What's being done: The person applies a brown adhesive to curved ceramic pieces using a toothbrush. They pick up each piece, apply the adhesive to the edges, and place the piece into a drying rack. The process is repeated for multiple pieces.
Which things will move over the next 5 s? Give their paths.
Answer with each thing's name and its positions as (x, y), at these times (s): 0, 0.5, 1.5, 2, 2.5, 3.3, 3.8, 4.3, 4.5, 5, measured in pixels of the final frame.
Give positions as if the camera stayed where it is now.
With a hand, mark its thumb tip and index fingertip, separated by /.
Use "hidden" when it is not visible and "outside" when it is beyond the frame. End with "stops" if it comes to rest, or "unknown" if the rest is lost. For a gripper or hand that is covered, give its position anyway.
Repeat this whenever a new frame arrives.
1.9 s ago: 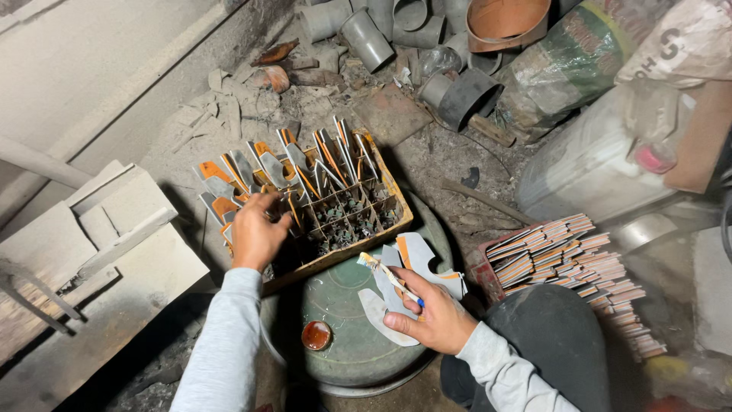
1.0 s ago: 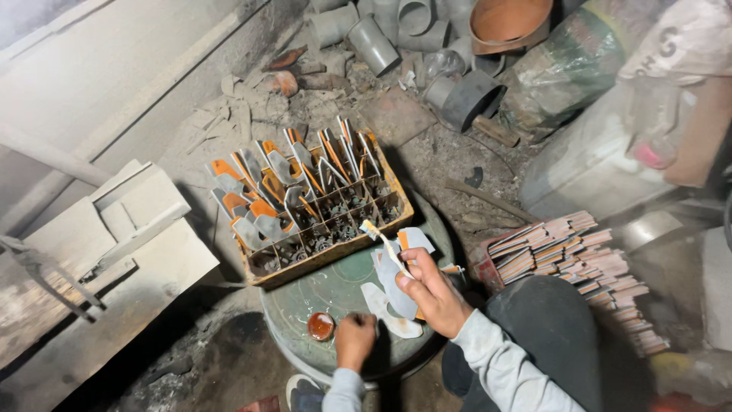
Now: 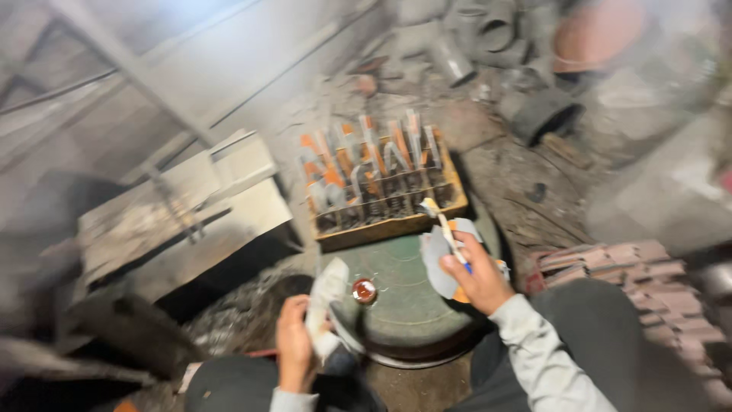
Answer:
white and blue toothbrush: (447, 232) (423, 259) (369, 287) (373, 292) (384, 277) (359, 287) (398, 261) (380, 261) (372, 291) (361, 296)
stained white curved piece: (321, 307) (185, 382) (190, 384) (214, 302) (270, 307) (299, 300) (294, 301) stops
left hand: (301, 305)/(312, 304) (230, 390)/(218, 384) outside/(227, 382) (243, 306)/(259, 286) (276, 301)/(289, 295) (308, 297)/(322, 294) (300, 301)/(314, 298) (298, 298)/(311, 295) stops
right hand: (444, 261)/(446, 239) (425, 287)/(428, 261) (390, 303)/(382, 284) (386, 295)/(387, 286) (406, 292)/(403, 292) (382, 299)/(381, 292) (412, 272)/(412, 265) (402, 286)/(402, 278) (397, 299)/(396, 291) (391, 301)/(390, 293)

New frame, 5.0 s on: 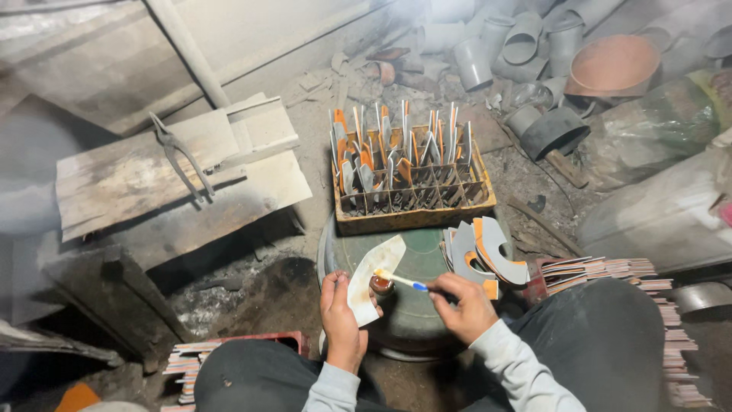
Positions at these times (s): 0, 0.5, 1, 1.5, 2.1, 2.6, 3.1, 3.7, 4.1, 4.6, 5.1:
white and blue toothbrush: (406, 282) (410, 272) (420, 265) (390, 292) (435, 257) (413, 276) (441, 254) (418, 300) (470, 282) (475, 285) (403, 278)
stained white curved piece: (366, 276) (373, 282) (372, 277) (375, 274) (370, 277) (371, 278) (371, 279) (377, 274) (413, 286) (449, 336) (307, 258)
left hand: (345, 277)/(349, 273) (351, 278)/(358, 278) (349, 277)/(349, 271) (351, 283)/(349, 274) (348, 283)/(347, 275) (348, 281)/(351, 274) (346, 281)/(352, 275) (355, 282)/(358, 264) (375, 303)/(337, 258) (397, 340)/(429, 314) (313, 289)/(298, 263)
right hand: (440, 289)/(437, 281) (441, 283)/(439, 276) (441, 283)/(441, 276) (427, 303)/(424, 295) (456, 275)/(455, 268) (441, 292)/(438, 285) (465, 271)/(462, 264) (400, 324)/(386, 324) (461, 308)/(469, 323) (477, 313)/(479, 319) (428, 295)/(419, 277)

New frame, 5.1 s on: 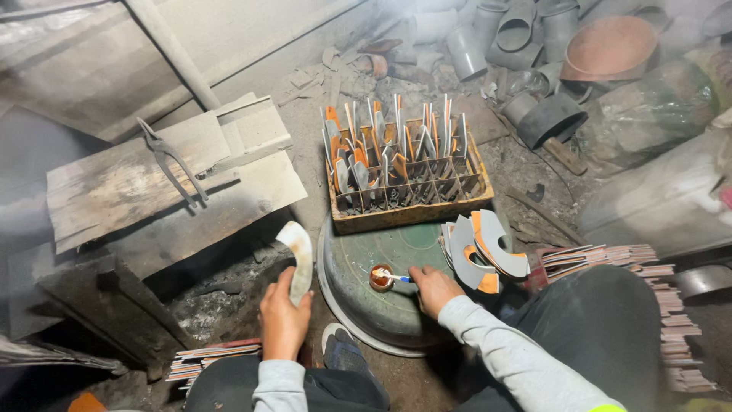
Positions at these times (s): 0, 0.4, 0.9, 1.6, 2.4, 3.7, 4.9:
white and blue toothbrush: (399, 277) (394, 280) (407, 284) (399, 284) (422, 265) (424, 270) (430, 283)
stained white curved piece: (301, 261) (328, 256) (332, 256) (364, 277) (386, 286) (399, 292) (397, 292)
left hand: (308, 292)/(291, 267) (328, 294)/(316, 265) (329, 295)/(319, 264) (350, 313)/(350, 284) (357, 321)/(369, 289) (374, 330)/(378, 298) (374, 331)/(379, 296)
right hand: (425, 294)/(415, 276) (414, 283)/(406, 275) (430, 293)/(430, 284) (428, 289)/(423, 279) (454, 284)/(446, 274) (457, 289)/(449, 276) (471, 297)/(461, 284)

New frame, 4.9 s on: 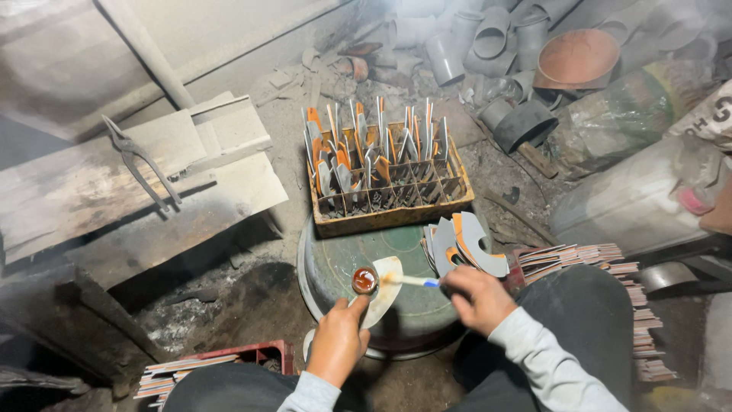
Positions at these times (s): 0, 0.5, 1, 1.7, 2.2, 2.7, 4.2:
white and blue toothbrush: (417, 282) (418, 298) (423, 268) (418, 267) (432, 195) (414, 159) (521, 180)
stained white curved piece: (385, 291) (383, 289) (393, 296) (399, 301) (391, 281) (356, 271) (387, 151)
left hand: (363, 330)/(367, 295) (367, 329)/(367, 295) (366, 334)/(372, 302) (357, 337)/(377, 299) (359, 321)/(373, 276) (351, 313)/(345, 270) (388, 169)/(386, 160)
right hand: (458, 294)/(449, 282) (459, 307)/(447, 295) (462, 279)/(453, 269) (456, 276)/(446, 264) (453, 214)/(449, 209) (408, 171)/(402, 170) (517, 195)/(504, 193)

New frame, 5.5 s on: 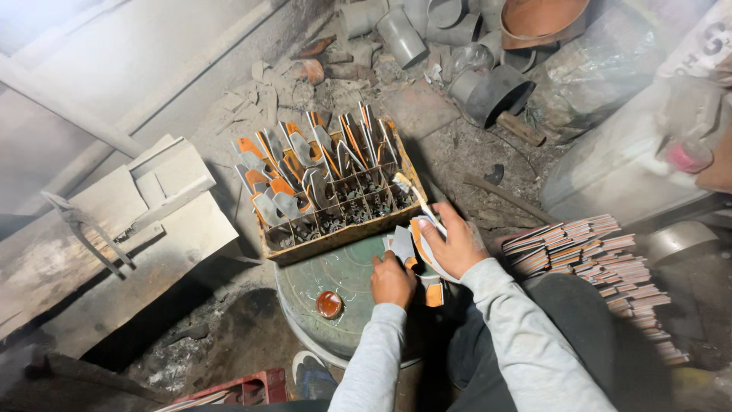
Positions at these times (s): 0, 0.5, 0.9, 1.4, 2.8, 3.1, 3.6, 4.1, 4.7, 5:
white and blue toothbrush: (421, 203) (408, 214) (349, 295) (340, 306) (340, 291) (345, 285) (341, 306) (336, 317) (372, 270) (333, 339)
pale grey curved piece: (401, 247) (360, 256) (235, 341) (231, 338) (298, 344) (302, 346) (310, 347) (313, 346) (304, 344) (301, 342)
left hand: (408, 268)/(392, 257) (360, 275)/(351, 273) (239, 345)/(242, 335) (223, 342)/(236, 333) (274, 330)/(294, 333) (282, 332)/(300, 337) (285, 340)/(308, 341) (289, 337)/(311, 340) (283, 345)/(301, 338) (281, 338)/(298, 335)
right hand: (423, 221)/(429, 211) (429, 240)/(425, 227) (379, 301)/(370, 287) (370, 323)/(355, 302) (372, 305)/(366, 295) (373, 302)/(368, 293) (370, 316)/(362, 308) (373, 320)/(359, 312) (399, 284)/(399, 276) (367, 334)/(358, 328)

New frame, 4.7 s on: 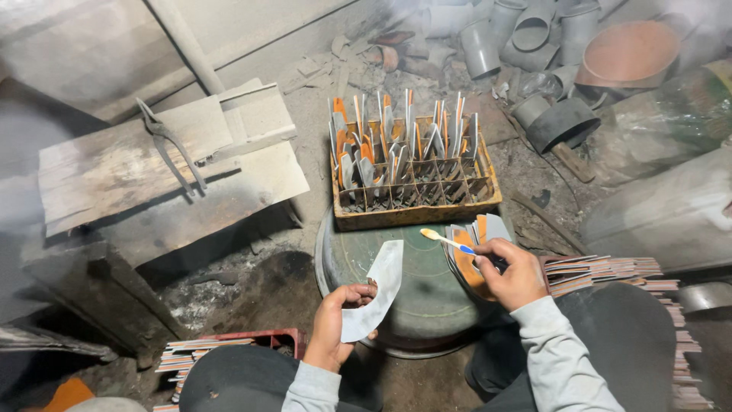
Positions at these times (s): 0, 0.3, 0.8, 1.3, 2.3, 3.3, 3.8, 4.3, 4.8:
white and blue toothbrush: (452, 243) (406, 297) (424, 259) (438, 252) (473, 256) (398, 279) (416, 290) (420, 263) (403, 273)
pale grey curved piece: (382, 294) (379, 291) (386, 297) (392, 300) (402, 322) (326, 251) (330, 256) (378, 281) (381, 281)
left hand: (354, 293)/(371, 291) (352, 286)/(369, 287) (352, 287)/(374, 294) (364, 299)/(380, 297) (374, 308)/(414, 314) (333, 288)/(327, 267) (330, 281)/(333, 267) (361, 288)/(385, 282) (366, 291)/(389, 284)
right hand: (479, 260)/(479, 253) (442, 299)/(434, 291) (457, 272)/(450, 265) (467, 262)/(462, 256) (461, 284)/(472, 298) (418, 290)/(412, 275) (441, 300)/(440, 296) (439, 285)/(436, 275) (438, 286)/(434, 275)

